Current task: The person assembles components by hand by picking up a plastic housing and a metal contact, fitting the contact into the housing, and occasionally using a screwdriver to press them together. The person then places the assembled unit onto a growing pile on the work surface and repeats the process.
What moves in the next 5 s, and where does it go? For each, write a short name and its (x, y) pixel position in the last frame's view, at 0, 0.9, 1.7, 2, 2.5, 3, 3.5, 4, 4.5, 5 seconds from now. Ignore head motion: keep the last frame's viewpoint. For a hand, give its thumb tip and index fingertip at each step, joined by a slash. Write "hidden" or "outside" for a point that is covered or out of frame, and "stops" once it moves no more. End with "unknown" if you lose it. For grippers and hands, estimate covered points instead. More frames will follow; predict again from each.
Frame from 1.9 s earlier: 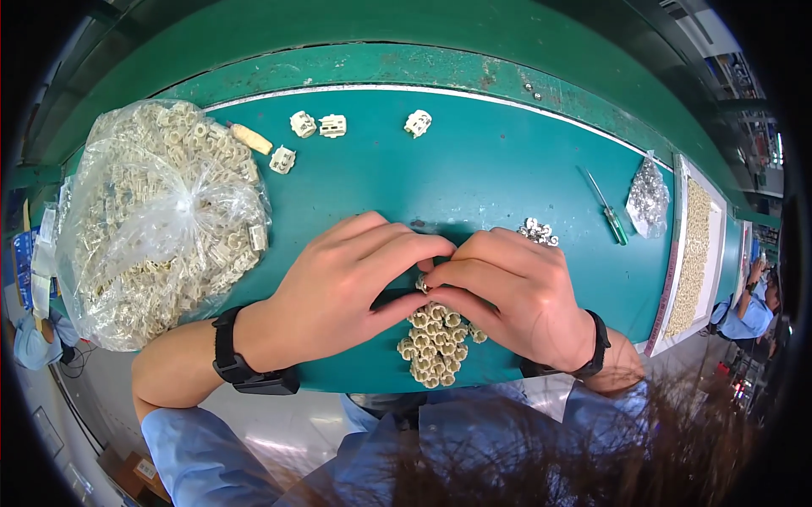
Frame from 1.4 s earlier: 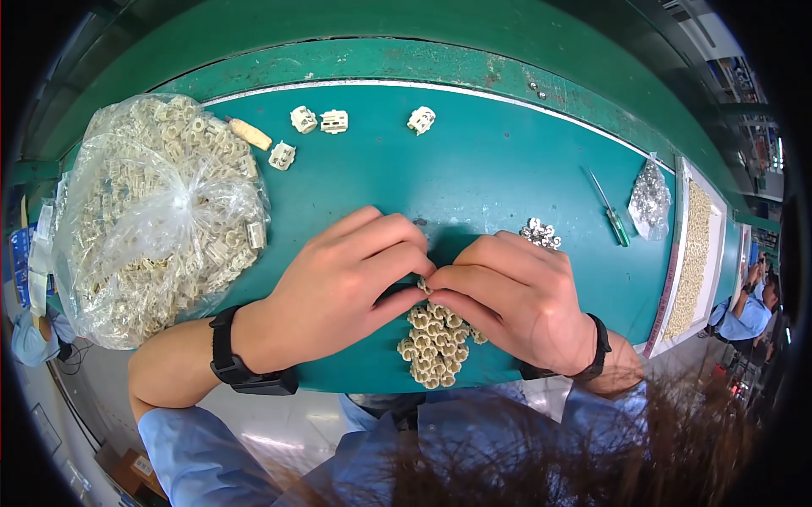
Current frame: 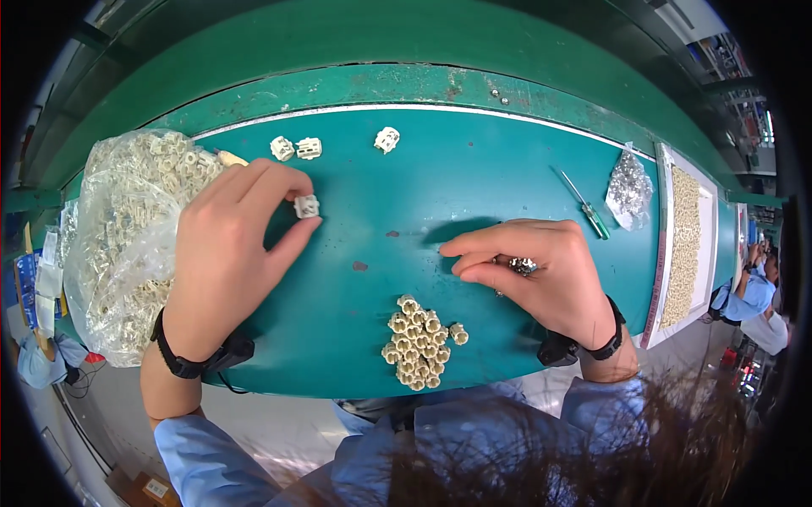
cream plastic housing: (306, 207) (401, 278) (402, 281) (403, 282) (418, 305) stops
cream plastic housing: (387, 139) (387, 139) (387, 139) (387, 139) (387, 139) (386, 139) (405, 272) (416, 278) stops
small metal contact: hidden (441, 282) (408, 285) (409, 285) hidden hidden hidden hidden hidden hidden
small metal contact: hidden hidden hidden hidden hidden hidden (449, 269) (443, 270) (439, 273) (435, 279)
left hand: (293, 224)/(294, 197) (387, 291)/(403, 268) (393, 294)/(398, 275) (396, 296)/(401, 277) (377, 288)/(411, 272) (365, 156)/(387, 123) (393, 279)/(414, 261) (401, 291)/(417, 271) stops
right hand: (464, 279)/(453, 256) (447, 290)/(447, 276) (416, 298)/(417, 279) (419, 297)/(421, 278) (477, 257)/(474, 244) (454, 261)/(449, 254) (459, 282)/(454, 264) (454, 288)/(451, 269) (453, 281)/(450, 267) (447, 285)/(445, 272)

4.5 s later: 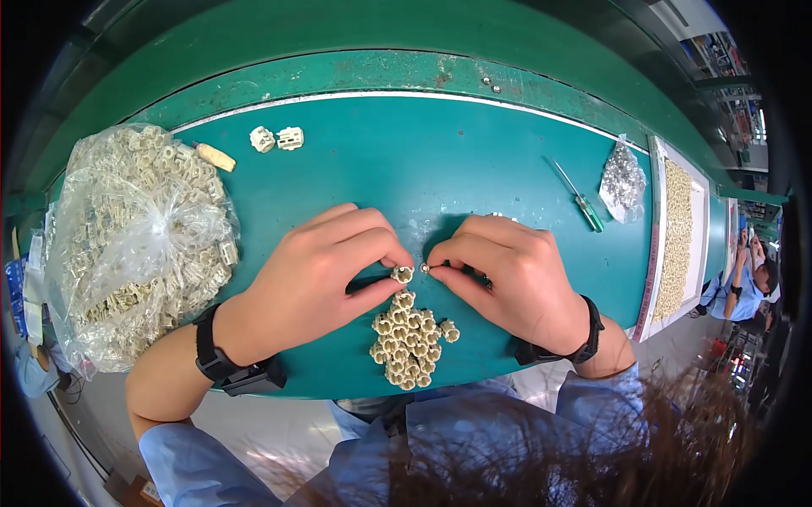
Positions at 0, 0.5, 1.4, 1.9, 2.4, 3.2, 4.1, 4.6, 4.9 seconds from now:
cream plastic housing: (402, 274) (403, 274) (403, 278) (401, 277) (405, 280) (412, 292) stops
cream plastic housing: (263, 139) (263, 139) (263, 139) (263, 139) (263, 139) (263, 139) (366, 253) (391, 265) (399, 268)
small metal contact: (425, 267) (422, 274) (407, 282) (404, 282) hidden hidden hidden hidden hidden
small metal contact: hidden hidden hidden hidden hidden hidden (448, 243) (445, 260) (445, 264)
left hand: (389, 287)/(396, 268) (390, 286)/(396, 269) (392, 290)/(392, 271) (390, 290)/(392, 272) (387, 292)/(406, 272) (253, 165)/(264, 141) (370, 262)/(373, 253) (388, 270)/(403, 264) (391, 281)/(414, 270)
right hand: (440, 276)/(437, 262) (434, 280)/(431, 267) (418, 289)/(415, 273) (415, 289)/(411, 273) (489, 246)/(491, 227) (479, 253)/(471, 236) (449, 259)/(453, 237) (454, 267)/(451, 252) (456, 274)/(451, 258)

